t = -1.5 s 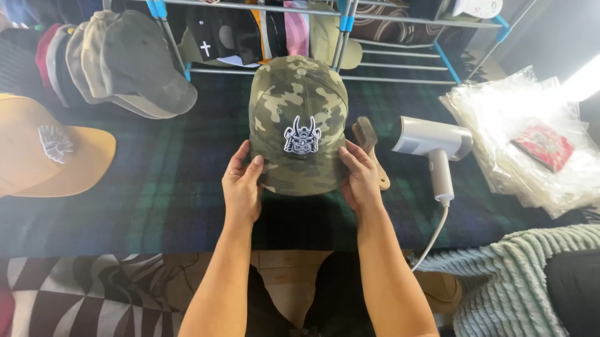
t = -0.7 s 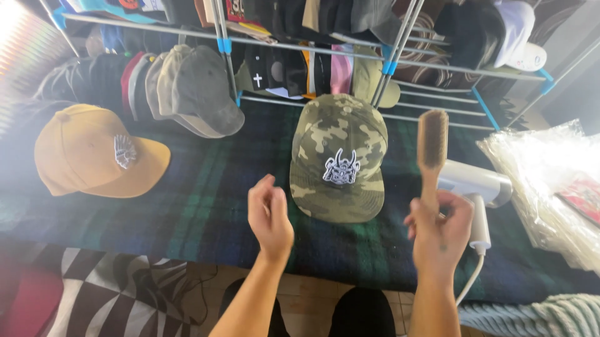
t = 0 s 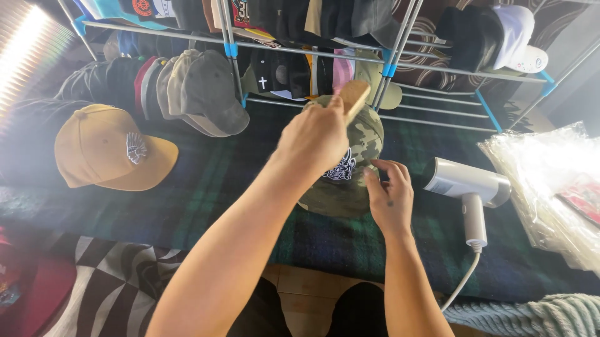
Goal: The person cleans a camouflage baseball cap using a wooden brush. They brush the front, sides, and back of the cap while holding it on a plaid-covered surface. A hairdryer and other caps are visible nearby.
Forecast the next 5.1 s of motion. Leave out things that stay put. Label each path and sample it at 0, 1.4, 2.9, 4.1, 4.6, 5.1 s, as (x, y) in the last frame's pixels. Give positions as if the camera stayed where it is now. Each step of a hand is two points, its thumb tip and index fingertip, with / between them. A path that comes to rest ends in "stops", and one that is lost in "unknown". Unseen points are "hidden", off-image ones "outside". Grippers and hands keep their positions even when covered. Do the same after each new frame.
wooden brush: (345, 109) (340, 110) (274, 149) (300, 103) (271, 154) (255, 175)
left hand: (340, 128)/(338, 104) (331, 117)/(330, 106) (276, 166)/(268, 148) (295, 117)/(299, 104) (271, 175)/(266, 153) (261, 196)/(235, 174)
right hand: (368, 168)/(374, 161) (376, 178)/(373, 168) (377, 179)/(377, 168) (379, 179)/(378, 168) (374, 178)/(373, 167) (386, 182)/(381, 177)

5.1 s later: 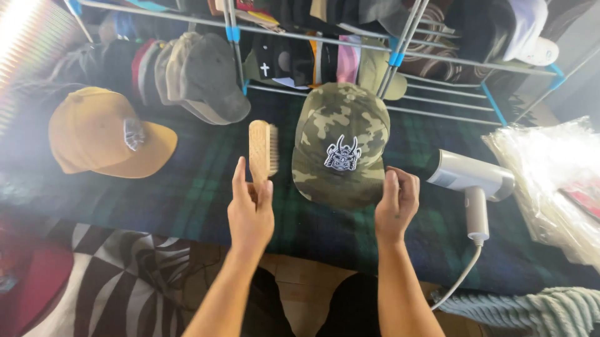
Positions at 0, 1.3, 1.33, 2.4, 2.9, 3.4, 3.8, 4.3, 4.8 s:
wooden brush: (261, 162) (378, 193) (350, 195) (334, 193) (404, 187) (376, 117) (375, 111) (392, 108) (399, 147)
left hand: (266, 184)/(240, 160) (285, 185)/(319, 178) (285, 185)/(318, 180) (271, 191)/(304, 181) (312, 192)/(315, 176) (314, 195)/(313, 177) (314, 195)/(311, 176) (312, 192)/(309, 174) (313, 187)/(309, 168)
right hand: (394, 174)/(388, 169) (406, 226)/(403, 206) (383, 222)/(378, 201) (358, 212)/(346, 195) (420, 209)/(417, 197) (395, 143)/(392, 131) (397, 134)/(394, 121) (409, 130)/(406, 122) (404, 164)/(401, 156)

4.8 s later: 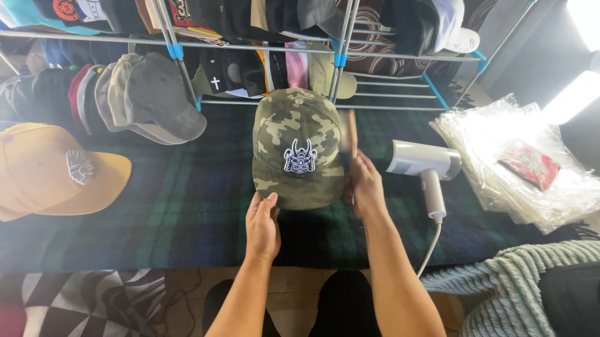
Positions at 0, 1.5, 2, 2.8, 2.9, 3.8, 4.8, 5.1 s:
wooden brush: (352, 142) (359, 134) (329, 152) (327, 128) (309, 182) (374, 157) (352, 157) (322, 107)
right hand: (359, 157)/(355, 150) (370, 149)/(366, 141) (341, 183)/(343, 163) (340, 163)/(337, 141) (336, 201)/(328, 187) (393, 168)/(388, 155) (358, 173)/(352, 168) (344, 125)/(342, 110)

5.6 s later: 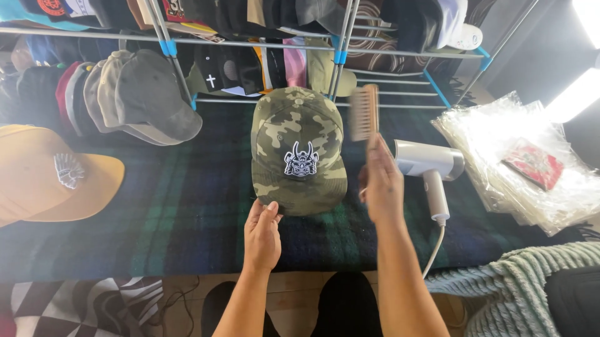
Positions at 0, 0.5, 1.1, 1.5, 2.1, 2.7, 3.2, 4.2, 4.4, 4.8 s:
wooden brush: (369, 124) (313, 112) (278, 178) (287, 230) (400, 184) (398, 178) (370, 132) (310, 169) (326, 156) (353, 153)
left hand: (275, 203)/(273, 186) (276, 203)/(274, 187) (276, 202)/(278, 187) (223, 214)/(257, 194) (266, 206)/(264, 190) (258, 207)/(259, 190) (265, 208)/(261, 191) stops
right hand: (374, 152)/(376, 137) (330, 138)/(333, 137) (305, 189)/(291, 174) (311, 228)/(300, 220) (418, 195)/(408, 188) (418, 190)/(409, 179) (389, 161)/(392, 147) (364, 159)/(363, 144) (355, 173)/(356, 162) (369, 171)/(370, 155)

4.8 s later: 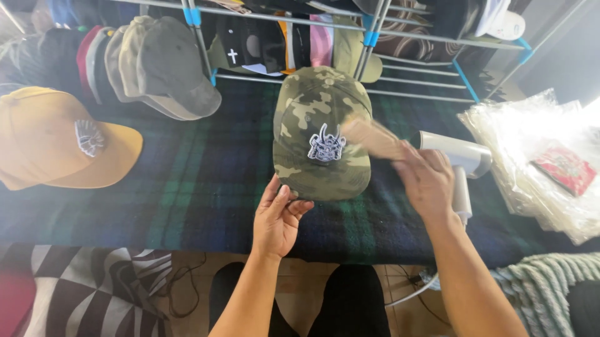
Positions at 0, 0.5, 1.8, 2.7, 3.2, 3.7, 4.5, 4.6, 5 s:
camouflage baseball cap: (322, 134) (326, 134) (324, 136) (324, 135) (325, 134) (326, 132) (327, 137) (329, 141) (324, 147)
wooden brush: (382, 143) (363, 111) (359, 81) (394, 122) (401, 115) (378, 132) (384, 123) (388, 123) (385, 128)
left hand: (282, 192)/(278, 174) (284, 192)/(281, 174) (283, 191)/(281, 173) (281, 189)/(280, 171) (283, 188)/(282, 172) (277, 153)/(274, 142) (287, 150)/(301, 135) (283, 151)/(297, 136) (268, 161)/(286, 137)
right hand: (397, 163)/(400, 146) (386, 137)/(380, 124) (382, 100)/(378, 94) (397, 151)/(399, 135) (408, 146)/(409, 132) (378, 147)/(377, 140) (380, 142)/(378, 132) (383, 146)/(382, 136) (379, 147)/(379, 140)

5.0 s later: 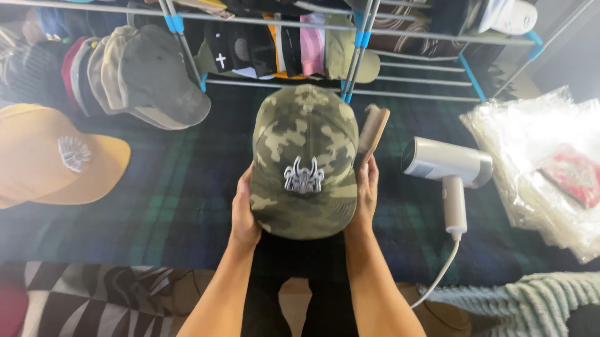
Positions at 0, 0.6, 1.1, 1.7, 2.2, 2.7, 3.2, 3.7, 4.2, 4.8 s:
camouflage baseball cap: (305, 162) (307, 162) (308, 150) (303, 158) (302, 157) (311, 149) (318, 200) (316, 206) (316, 201) (318, 201)
wooden brush: (370, 139) (372, 146) (373, 125) (312, 149) (362, 154) (384, 137) (400, 187) (360, 172) (291, 221) (300, 275)
left hand: (242, 180)/(262, 154) (251, 187)/(269, 163) (272, 192)/(275, 202) (269, 198)/(274, 187) (264, 211)/(274, 192) (277, 197)/(256, 150) (282, 252)/(256, 198) (279, 256)/(254, 203) (270, 242)/(267, 212) (206, 261)/(258, 241)
right hand: (364, 161)/(366, 151) (373, 167)/(374, 157) (382, 166)/(390, 141) (333, 181)/(330, 154) (334, 196)/(357, 175) (355, 163)/(350, 159) (368, 211)/(359, 207) (378, 213)/(389, 174) (318, 259)/(313, 221) (327, 298)/(314, 263)

